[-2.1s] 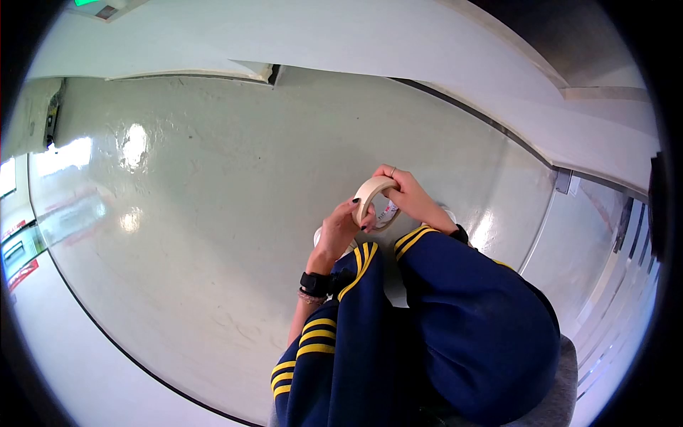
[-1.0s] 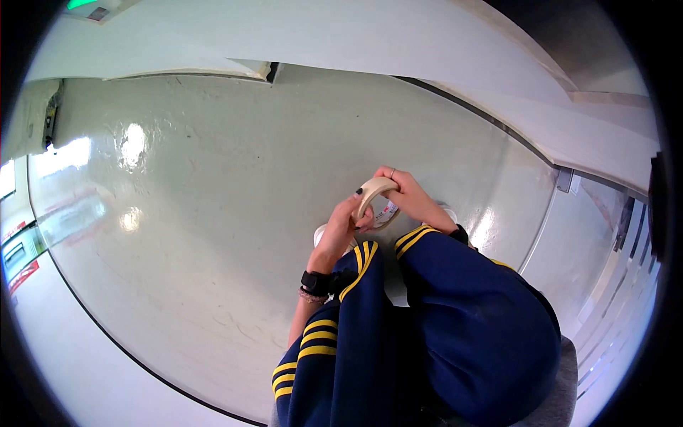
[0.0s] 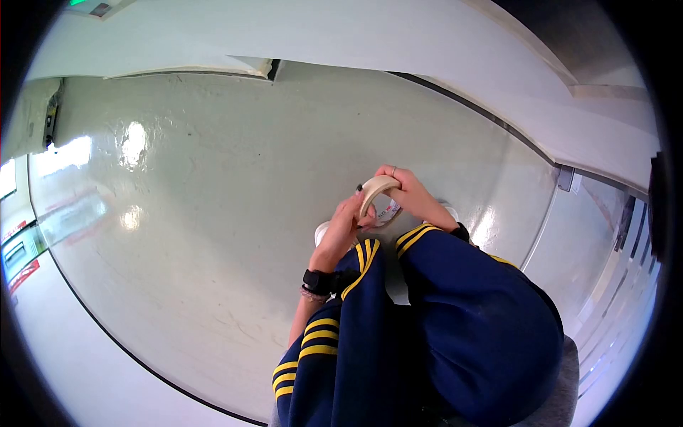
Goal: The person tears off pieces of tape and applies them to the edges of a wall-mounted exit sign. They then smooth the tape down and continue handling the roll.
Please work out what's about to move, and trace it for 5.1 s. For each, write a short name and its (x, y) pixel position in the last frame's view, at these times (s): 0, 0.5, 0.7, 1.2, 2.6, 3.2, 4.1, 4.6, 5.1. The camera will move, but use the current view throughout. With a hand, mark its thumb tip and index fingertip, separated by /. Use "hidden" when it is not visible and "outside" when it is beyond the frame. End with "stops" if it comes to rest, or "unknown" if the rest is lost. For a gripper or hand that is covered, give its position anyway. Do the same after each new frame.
roll of beige masking tape: (379, 202) (382, 204) (383, 204) (384, 210) (393, 208) (397, 209) (386, 203) (423, 215) (411, 224)
left hand: (360, 186)/(368, 216) (365, 195)/(382, 215) (372, 201)/(387, 213) (360, 190)/(371, 225) (367, 185)/(381, 229) (378, 201)/(392, 212) (356, 199)/(385, 205) (415, 235)/(424, 230) (403, 233)/(407, 243)
right hand: (382, 185)/(378, 182) (382, 187)/(377, 184) (384, 186)/(379, 184) (383, 192)/(374, 192) (396, 193)/(387, 194) (403, 193)/(393, 192) (398, 193)/(390, 182) (424, 193)/(428, 192) (412, 203)/(419, 202)

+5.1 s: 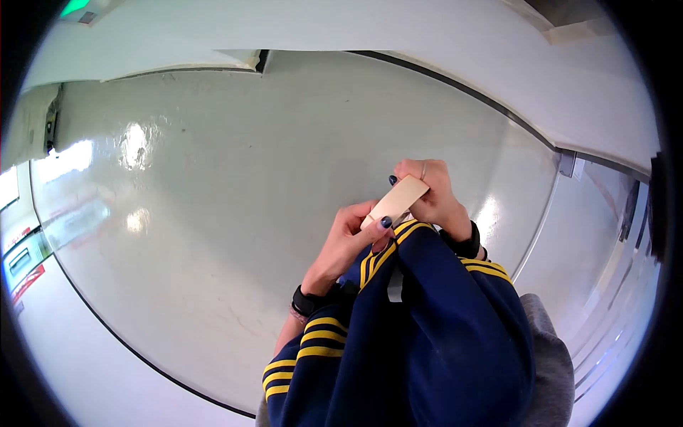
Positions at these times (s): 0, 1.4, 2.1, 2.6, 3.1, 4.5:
roll of beige masking tape: (397, 206) (390, 199) (388, 202) (391, 197) (391, 193) (389, 175)
left hand: (387, 215)/(394, 226) (355, 183)/(386, 209) (369, 181)/(380, 217) (355, 170)/(387, 201) (343, 192)/(393, 216) (359, 199)/(387, 173)
right hand: (399, 185)/(407, 183) (397, 178)/(396, 175) (395, 187)/(392, 175) (393, 186)/(395, 171) (393, 177)/(394, 175) (393, 154)/(396, 153)

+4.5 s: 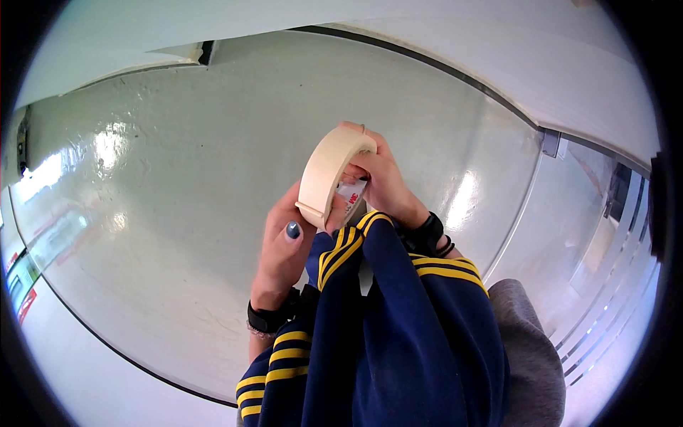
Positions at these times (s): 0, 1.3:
left hand: (293, 220)/(335, 176) (324, 200)/(350, 181)

